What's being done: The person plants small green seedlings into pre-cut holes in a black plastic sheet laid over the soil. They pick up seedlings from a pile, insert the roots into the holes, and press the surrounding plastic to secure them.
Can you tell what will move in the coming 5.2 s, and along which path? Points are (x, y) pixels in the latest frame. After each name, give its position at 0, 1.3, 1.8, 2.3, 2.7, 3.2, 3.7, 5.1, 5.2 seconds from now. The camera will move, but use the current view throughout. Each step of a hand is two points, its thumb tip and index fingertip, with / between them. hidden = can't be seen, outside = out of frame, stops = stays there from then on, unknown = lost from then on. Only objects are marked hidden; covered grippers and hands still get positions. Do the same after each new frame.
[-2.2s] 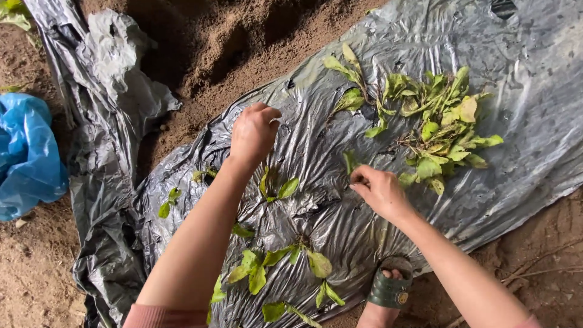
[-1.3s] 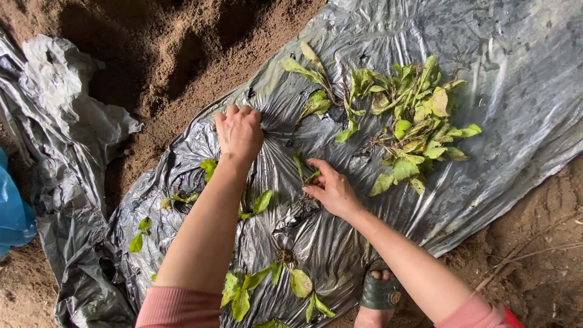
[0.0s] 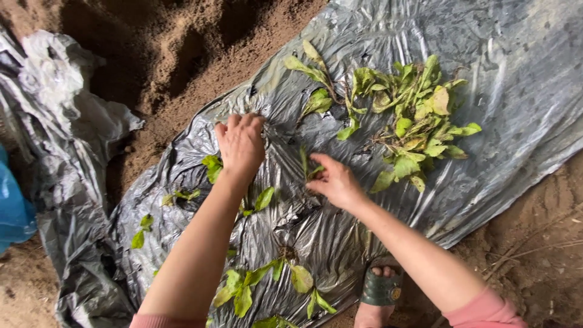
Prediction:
small green seedling: (308, 167) (239, 134) (253, 119) (256, 124) (256, 120) (261, 118) (256, 121) stops
left hand: (253, 138)/(259, 127) (300, 268)/(298, 241) (294, 271)/(292, 245) (295, 270)/(294, 245) (293, 272)/(292, 247) (296, 269)/(295, 244) (284, 173)/(284, 173) (277, 172)/(281, 164) (280, 170)/(281, 165)
right hand: (307, 189)/(309, 161) (259, 130)/(264, 142) (260, 120)/(266, 129) (265, 120)/(267, 133) (263, 134)/(270, 133) (264, 132)/(272, 122) (317, 221)/(308, 203) (322, 219)/(307, 208) (322, 218)/(307, 206)

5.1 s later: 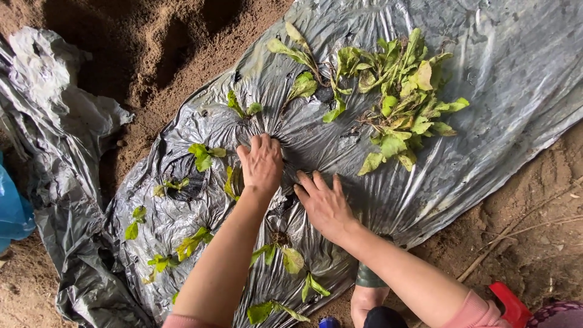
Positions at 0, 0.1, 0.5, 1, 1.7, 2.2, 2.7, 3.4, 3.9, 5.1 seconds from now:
small broad-leaf green seedling: (302, 87) (302, 87) (302, 92) (307, 156) (282, 156) (291, 161) (293, 167) (292, 171) (274, 175) (269, 176)
left hand: (266, 160)/(271, 151) (270, 158)/(271, 152) (283, 122)/(276, 125) (298, 192)/(298, 189) (297, 208)/(290, 180) (294, 212)/(287, 180) (298, 213)/(287, 179) (299, 213)/(288, 181) stops
right hand: (312, 204)/(298, 194) (312, 203)/(298, 192) (311, 206)/(299, 192) (308, 167)/(306, 156) (293, 171)/(298, 167) (283, 164)/(277, 157) (287, 169)/(282, 166) (290, 171)/(286, 173) (285, 174)/(278, 170) (280, 164)/(284, 170)

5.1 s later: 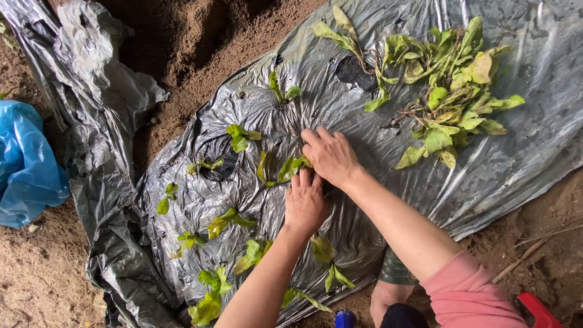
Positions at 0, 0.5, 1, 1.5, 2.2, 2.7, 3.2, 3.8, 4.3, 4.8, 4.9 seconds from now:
small broad-leaf green seedling: (301, 162) (303, 155) (298, 156) (319, 139) (319, 139) (310, 140) (300, 147) (302, 164) (305, 165) (299, 157) (301, 149)
left hand: (328, 201)/(318, 173) (328, 202)/(318, 168) (326, 201)/(318, 169) (303, 192)/(303, 174) (315, 162)/(306, 138) (309, 148)/(314, 139) (311, 167)/(303, 144) (317, 205)/(318, 193) (322, 219)/(325, 200) (322, 217)/(323, 198) (322, 212)/(323, 194)
right hand: (312, 151)/(315, 157) (315, 154)/(314, 152) (313, 147)/(314, 155) (351, 212)/(345, 191) (354, 219)/(349, 202) (353, 220)/(349, 202) (309, 146)/(310, 153) (309, 152)/(311, 159) (308, 154)/(310, 160) (310, 155)/(303, 152) (322, 165)/(309, 142)

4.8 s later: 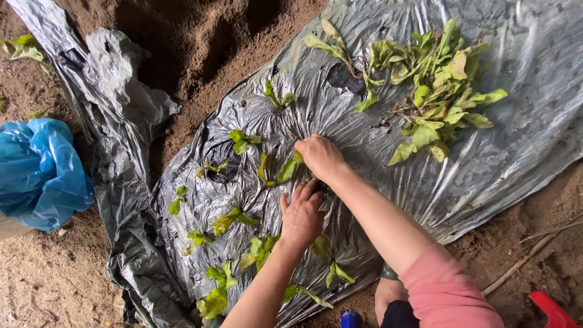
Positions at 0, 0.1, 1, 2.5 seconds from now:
left hand: (322, 215)/(322, 196) (321, 210)/(322, 193) (333, 192)/(332, 185) (335, 190)/(335, 184)
right hand: (308, 156)/(301, 154) (318, 164)/(304, 143) (346, 212)/(348, 192) (377, 128)/(375, 119)

